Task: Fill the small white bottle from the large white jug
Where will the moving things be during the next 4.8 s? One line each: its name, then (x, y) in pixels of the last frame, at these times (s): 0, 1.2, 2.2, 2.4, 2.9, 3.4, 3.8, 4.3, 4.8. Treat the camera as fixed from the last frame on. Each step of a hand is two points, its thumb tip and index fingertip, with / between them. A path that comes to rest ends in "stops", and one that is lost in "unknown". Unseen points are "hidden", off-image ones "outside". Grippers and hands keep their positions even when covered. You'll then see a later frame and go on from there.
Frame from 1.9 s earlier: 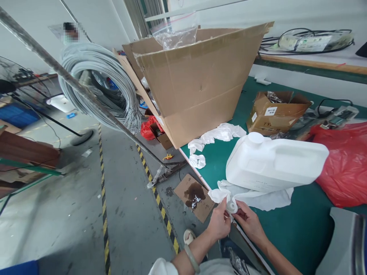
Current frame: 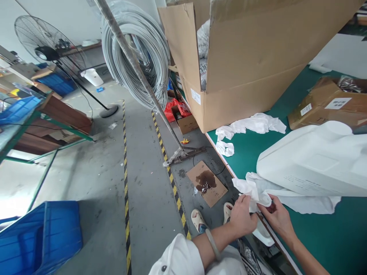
left hand: (256, 218)/(253, 198) (184, 230)/(183, 220) (229, 220)/(230, 203) (241, 214)/(241, 197) (249, 204)/(249, 189) (252, 208)/(253, 190) (251, 210)/(251, 191) (250, 209)/(246, 186) (244, 199)/(247, 187)

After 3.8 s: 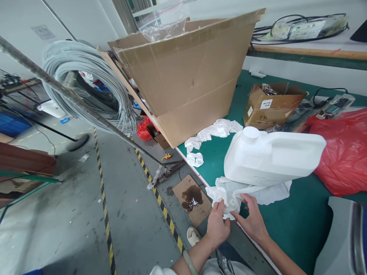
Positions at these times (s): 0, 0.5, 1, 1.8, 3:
small white bottle: (235, 205) (233, 204) (236, 203) (246, 204) (230, 246)
crumpled white rag: (221, 197) (219, 197) (221, 193) (225, 191) (223, 205)
left hand: (227, 220)/(225, 199) (226, 220)/(220, 196) (221, 210)/(223, 195) (221, 203)/(226, 195) (229, 256)/(225, 232)
right hand: (233, 208)/(237, 196) (230, 206)/(231, 198) (235, 205)/(235, 198) (244, 206)/(243, 199) (229, 250)/(227, 240)

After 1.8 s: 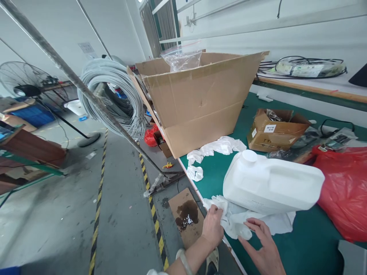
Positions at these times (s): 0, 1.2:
small white bottle: (244, 231) outside
crumpled white rag: (222, 212) (219, 227)
left hand: (218, 225)/(223, 217) outside/(217, 260)
right hand: (241, 233)/(242, 225) outside/(218, 270)

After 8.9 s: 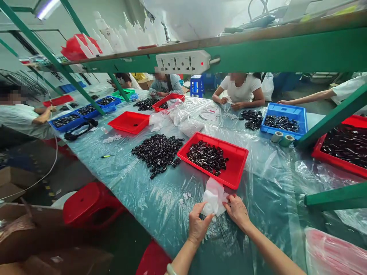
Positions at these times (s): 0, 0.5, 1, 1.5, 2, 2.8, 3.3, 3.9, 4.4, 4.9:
right hand: (223, 201)/(225, 199) (219, 207)/(219, 204) (215, 208)/(208, 205) (210, 209)/(212, 209) (212, 209)/(213, 210) (214, 212)/(214, 210) (216, 210)/(211, 208) (214, 210)/(212, 211) (211, 208)/(215, 210) (209, 208)/(214, 212)

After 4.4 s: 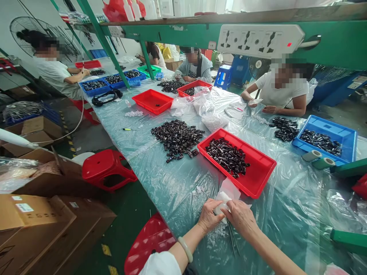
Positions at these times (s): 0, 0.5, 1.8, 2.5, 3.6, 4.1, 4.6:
small white bottle: (220, 209) (220, 209) (223, 208) (224, 201) (231, 187) (230, 188) hidden
thin white wiping cloth: (230, 192) (230, 192) (230, 192) (230, 192) (234, 208) stops
left hand: (226, 213)/(225, 203) (225, 212)/(225, 203) (230, 209)/(226, 201) (232, 202)/(228, 194) (234, 186)/(232, 183) (235, 187)/(232, 185) (238, 190)/(233, 184)
right hand: (224, 206)/(227, 209) (224, 206)/(227, 211) (225, 206)/(228, 210) (227, 198)/(228, 202) (228, 184)/(232, 186) (228, 186)/(231, 188) (233, 188)/(231, 189)

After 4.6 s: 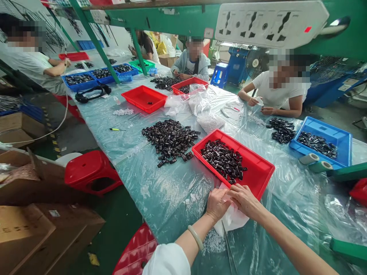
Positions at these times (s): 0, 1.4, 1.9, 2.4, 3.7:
thin white wiping cloth: (233, 217) (233, 217) (232, 218) (231, 218) (227, 208)
left hand: (235, 200)/(230, 192) (234, 198)/(230, 192) (234, 198)/(231, 192) (235, 198)/(233, 195) (227, 198)/(227, 201)
right hand: (231, 196)/(228, 198) (228, 194)/(231, 196) (228, 196)/(229, 197) (229, 197)/(226, 193) (234, 205)/(235, 204)

